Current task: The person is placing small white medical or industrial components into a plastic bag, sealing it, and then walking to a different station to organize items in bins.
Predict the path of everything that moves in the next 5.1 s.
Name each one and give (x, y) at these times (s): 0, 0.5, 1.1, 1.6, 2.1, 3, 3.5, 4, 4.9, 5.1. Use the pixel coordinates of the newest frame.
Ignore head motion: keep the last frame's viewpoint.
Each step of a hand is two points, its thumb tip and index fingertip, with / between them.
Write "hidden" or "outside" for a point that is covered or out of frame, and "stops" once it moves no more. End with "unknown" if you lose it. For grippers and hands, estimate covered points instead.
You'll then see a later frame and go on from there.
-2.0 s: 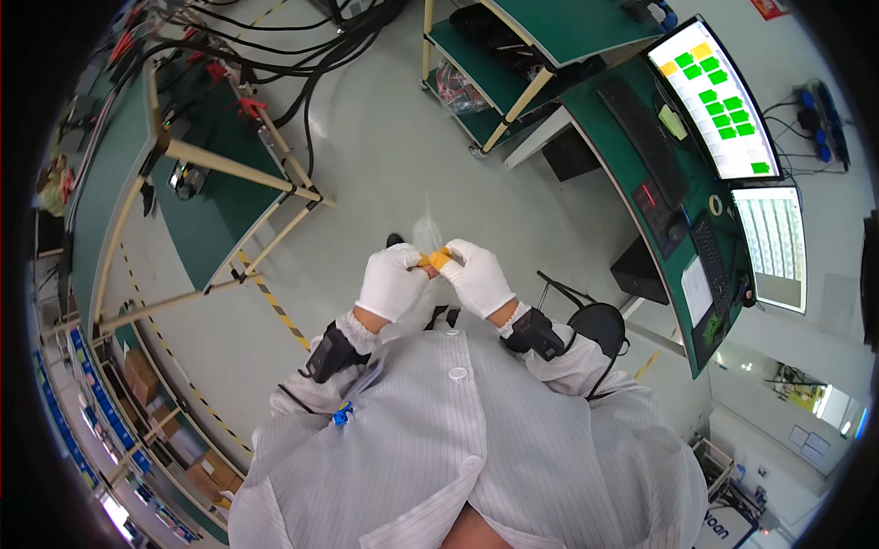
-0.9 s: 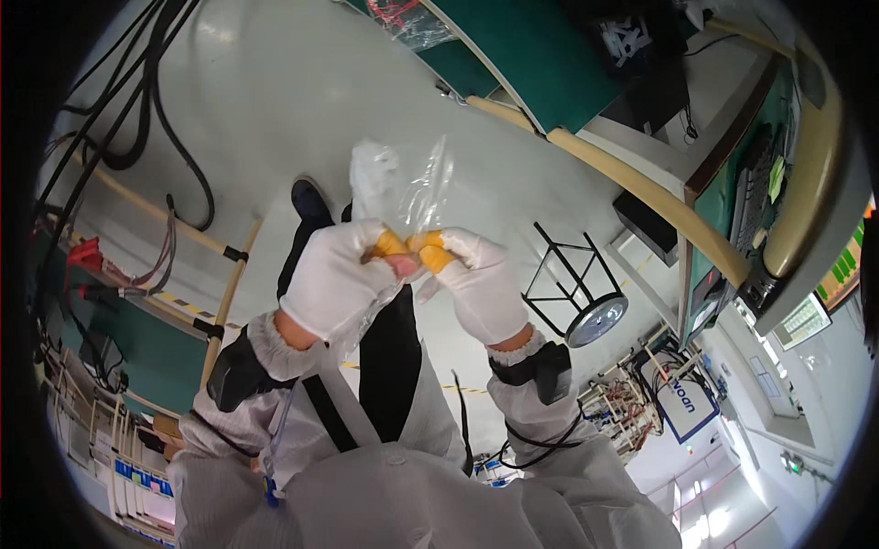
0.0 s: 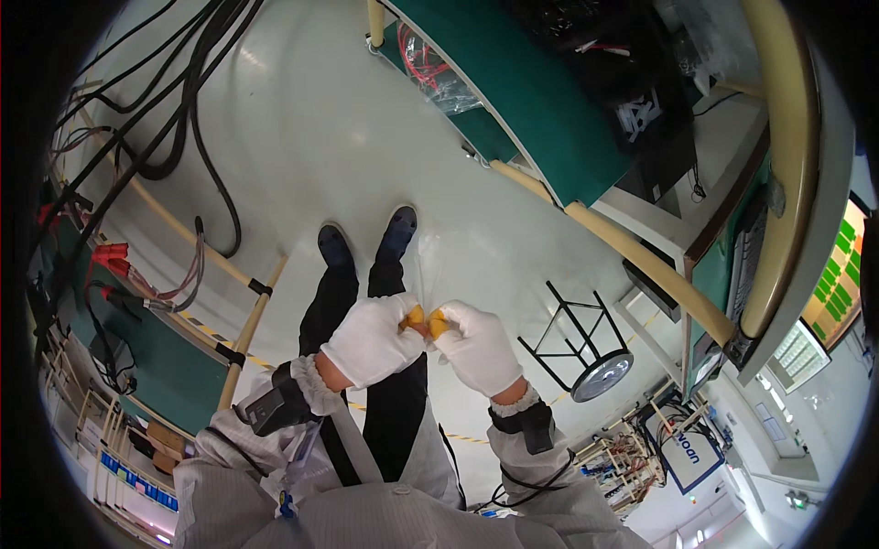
small clear bag of white parts: (423, 281) (385, 254) (406, 230) (427, 261) (441, 257) (399, 215) (381, 217) (356, 204) (264, 250) (259, 263)
bunch of small white tubes: hidden hidden hidden hidden hidden hidden hidden hidden (412, 244) (399, 259)
left hand: (420, 331)/(414, 322) (384, 318)/(382, 312) (401, 286)/(386, 284) (441, 347)/(426, 343) (430, 326)/(416, 327) (354, 235)/(352, 244) (345, 247)/(341, 255) (325, 256)/(322, 253) (401, 288)/(386, 224) (381, 278)/(370, 251)
right hand: (439, 331)/(433, 325) (407, 319)/(421, 317) (435, 307)/(430, 281) (415, 258)/(427, 228) (443, 276)/(438, 258) (612, 199)/(608, 180) (649, 116)/(662, 117) (630, 110)/(640, 108) (417, 246)/(417, 226) (405, 276)/(413, 248)

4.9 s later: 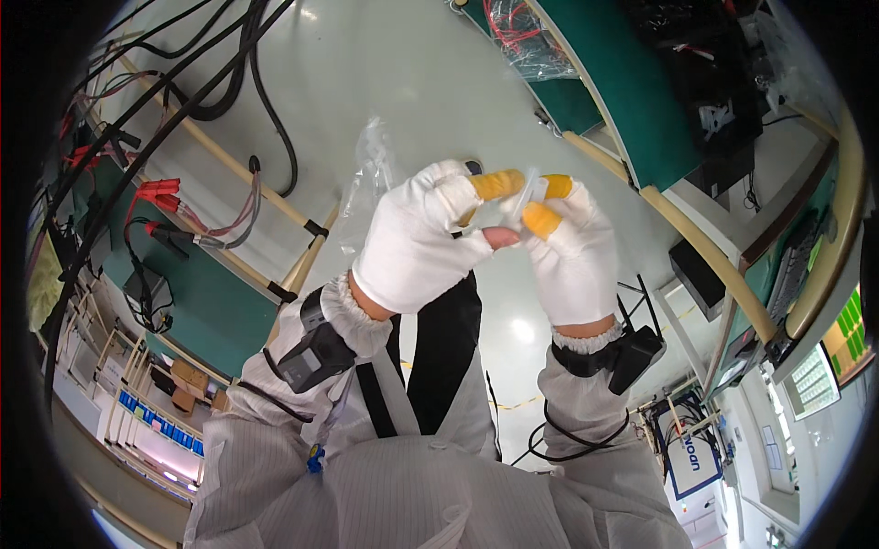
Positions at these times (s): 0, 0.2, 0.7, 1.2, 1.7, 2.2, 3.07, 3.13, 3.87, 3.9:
small clear bag of white parts: (368, 185) (363, 198) (409, 213) (442, 220) (443, 205) (372, 208) (363, 223) (365, 226) (445, 207) (450, 201)
bunch of small white tubes: (526, 199) (512, 211) (492, 240) (643, 177) (715, 126) hidden hidden hidden hidden hidden
left hand: (507, 240)/(505, 176) (491, 228)/(485, 200) (485, 261)/(479, 245) (486, 258)/(472, 254) (493, 239)/(480, 244) (445, 216)/(439, 207) (386, 237)/(389, 233) (390, 240)/(392, 236) (439, 212)/(437, 216) (443, 208)/(440, 212)
right hand: (533, 202)/(530, 183) (516, 228)/(522, 203) (496, 269)/(501, 241) (639, 191)/(645, 177) (718, 150)/(716, 133) (467, 211)/(469, 196) (401, 228)/(398, 227) (404, 231)/(399, 231) (608, 144)/(604, 129) (622, 139)/(620, 124)

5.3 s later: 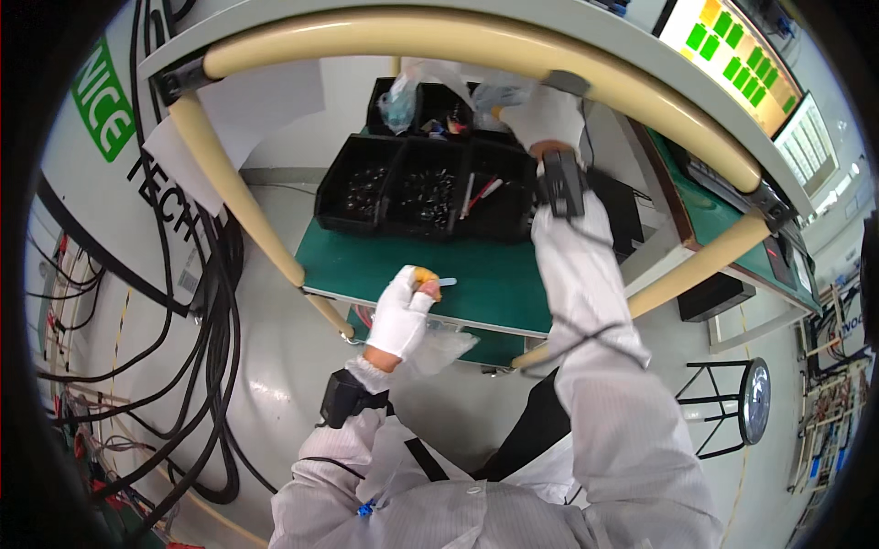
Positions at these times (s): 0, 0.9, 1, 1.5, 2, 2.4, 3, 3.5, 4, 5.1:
small clear bag of white parts: (433, 346) (425, 351) (424, 355) (429, 390) (454, 390) (392, 384) (412, 390) (403, 348) stops
large crumpled clear bag of white parts: (497, 93) (486, 85) (467, 125) (481, 273) (488, 272) (493, 253) (450, 274) (558, 127) (489, 84) (563, 61)
single small white tube: (446, 281) (434, 280) (428, 286) hidden hidden hidden hidden hidden hidden hidden
left hand: (433, 283)/(433, 286) (423, 282)/(422, 282) (409, 282)/(415, 284) (405, 322)/(415, 321) (454, 344)/(463, 308) (469, 350)/(477, 313) (452, 356)/(456, 326) (393, 296)/(410, 276) (385, 310)/(403, 299) (383, 320)/(399, 309)
right hand: (502, 108)/(531, 85) (524, 61)/(537, 34) (524, 81)/(532, 66) (538, 221)/(549, 182) (553, 221)/(571, 180) (565, 211)/(578, 178) (461, 298)/(470, 255) (579, 133)/(585, 119) (498, 62)/(501, 61) (576, 65)/(577, 62)

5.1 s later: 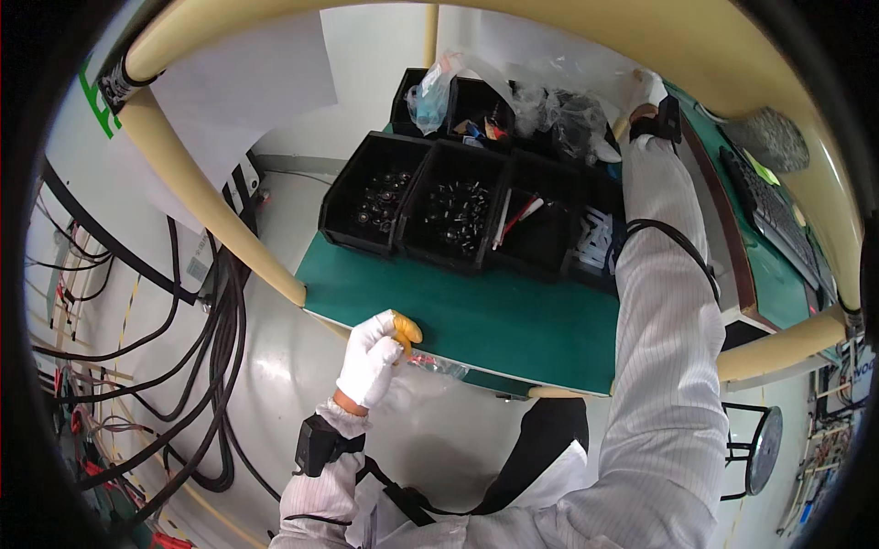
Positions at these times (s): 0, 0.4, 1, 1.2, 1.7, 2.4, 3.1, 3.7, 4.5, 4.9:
small clear bag of white parts: (405, 384) (399, 388) (402, 389) (404, 388) (404, 386) (405, 385) (404, 386) (404, 386) (474, 452) (476, 447)
large crumpled clear bag of white parts: (591, 75) (551, 67) (519, 79) (555, 67) (568, 114) (551, 91) (564, 102) (509, 111) (509, 111) hidden
left hand: (384, 351)/(404, 340) (384, 342)/(404, 335) (384, 337)/(404, 332) (385, 339)/(405, 333) (387, 342)/(405, 336) (387, 340)/(405, 335) (387, 334)/(405, 331) (391, 327)/(408, 326) (475, 422)/(475, 404) (451, 446)/(448, 391)
right hand: (605, 81)/(605, 79) (585, 64)/(592, 47) (579, 59)/(585, 44) (587, 63)/(593, 49) (585, 89)/(590, 75) (579, 75)/(583, 67) (591, 97)/(594, 89) (528, 110)/(520, 102) (491, 427)/(495, 413) (478, 474)/(465, 441)

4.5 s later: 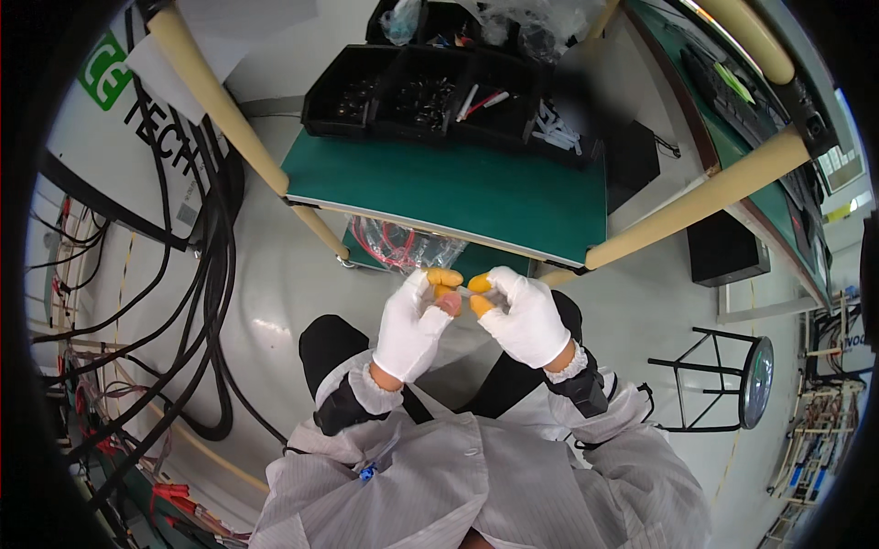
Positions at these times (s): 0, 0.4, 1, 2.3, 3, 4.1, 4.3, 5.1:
small clear bag of white parts: (453, 329) (457, 326) (430, 357) (475, 352) (486, 360) (697, 488) hidden hidden
single small white tube: (463, 291) hidden hidden (512, 336) (513, 347) hidden hidden hidden
left hand: (454, 295)/(455, 279) (427, 318)/(427, 262) (404, 330)/(402, 294) (448, 342)/(446, 329) (465, 336)/(465, 328) (585, 438)/(574, 399) unknown
right hand: (472, 305)/(477, 291) (461, 360)/(448, 324) (447, 373)/(446, 361) (511, 344)/(509, 337) (519, 355)/(521, 342) (806, 479)/(801, 469) unknown

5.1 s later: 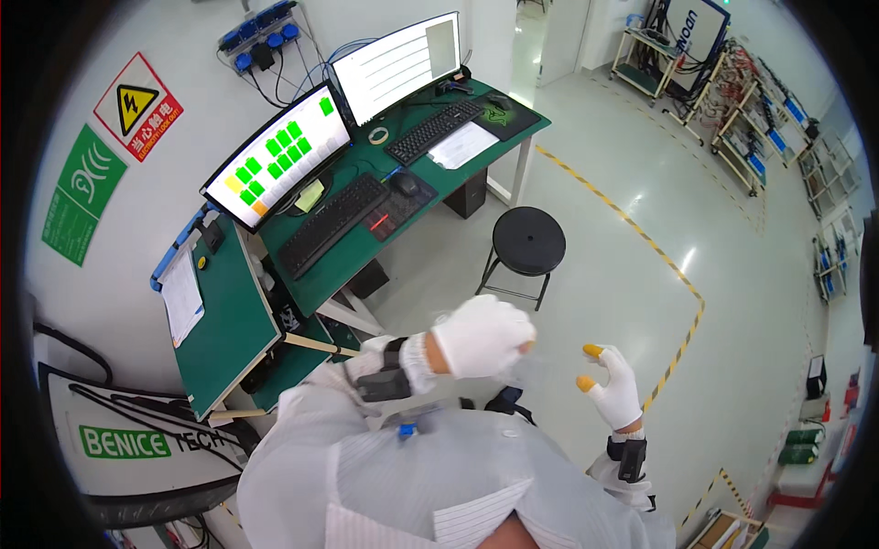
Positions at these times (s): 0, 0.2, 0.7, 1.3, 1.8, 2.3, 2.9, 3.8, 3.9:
small clear bag of white parts: (529, 373) (601, 338) (676, 226) (667, 109) (618, 50) (580, 16) outside outside outside
left hand: (516, 343)/(514, 339) (608, 321)/(606, 316) (683, 214)/(678, 210) (667, 101)/(665, 99) (611, 42)/(609, 41) (572, 4)/(571, 3) outside outside outside
right hand: (580, 375)/(586, 353) (611, 339)/(620, 317) (681, 229)/(686, 224) (671, 113)/(671, 113) (623, 54)/(623, 53) (587, 24)/(585, 22) outside outside outside

